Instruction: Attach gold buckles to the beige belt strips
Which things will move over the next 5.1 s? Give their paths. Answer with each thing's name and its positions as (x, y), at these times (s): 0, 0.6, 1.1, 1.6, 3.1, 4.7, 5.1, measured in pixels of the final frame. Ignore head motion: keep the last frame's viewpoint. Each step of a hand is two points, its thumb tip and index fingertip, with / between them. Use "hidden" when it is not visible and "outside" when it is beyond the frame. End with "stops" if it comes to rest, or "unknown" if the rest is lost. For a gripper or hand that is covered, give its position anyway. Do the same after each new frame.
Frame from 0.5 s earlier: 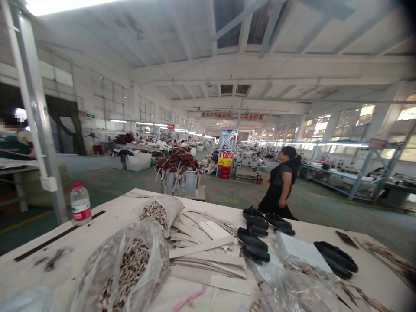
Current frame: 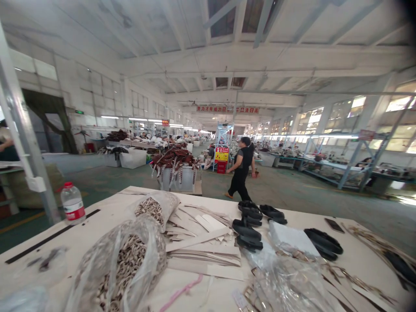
bunch of gold buckles: hidden hidden hidden outside (201, 290) stops

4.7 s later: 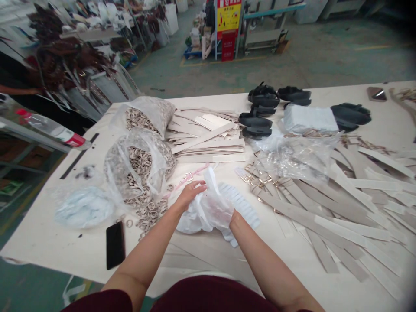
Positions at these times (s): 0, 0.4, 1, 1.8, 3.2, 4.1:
white tissue wrapping paper: (207, 208) (208, 216) (200, 218) (210, 218) (208, 214) (181, 175)
left hand: (207, 188)/(208, 185) (207, 195)/(210, 195) (204, 191)/(203, 192) (216, 194)/(215, 196) (210, 193)/(209, 196) (155, 157)/(166, 153)

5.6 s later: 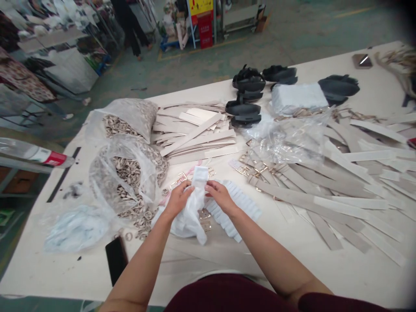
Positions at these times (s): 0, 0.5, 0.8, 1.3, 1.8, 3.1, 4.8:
white tissue wrapping paper: (190, 212) (195, 219) (197, 215) (198, 213) (199, 210) (189, 192) (234, 207)
left hand: (193, 188)/(194, 188) (204, 192)/(201, 185) (199, 188)/(198, 193) (185, 184)/(184, 191) (180, 175)/(183, 179) (163, 173)/(165, 174) (235, 209)/(234, 195)
right hand: (206, 186)/(205, 182) (208, 194)/(209, 191) (210, 193)/(210, 191) (202, 195)/(201, 189) (199, 198)/(195, 188) (206, 195)/(204, 195) unknown

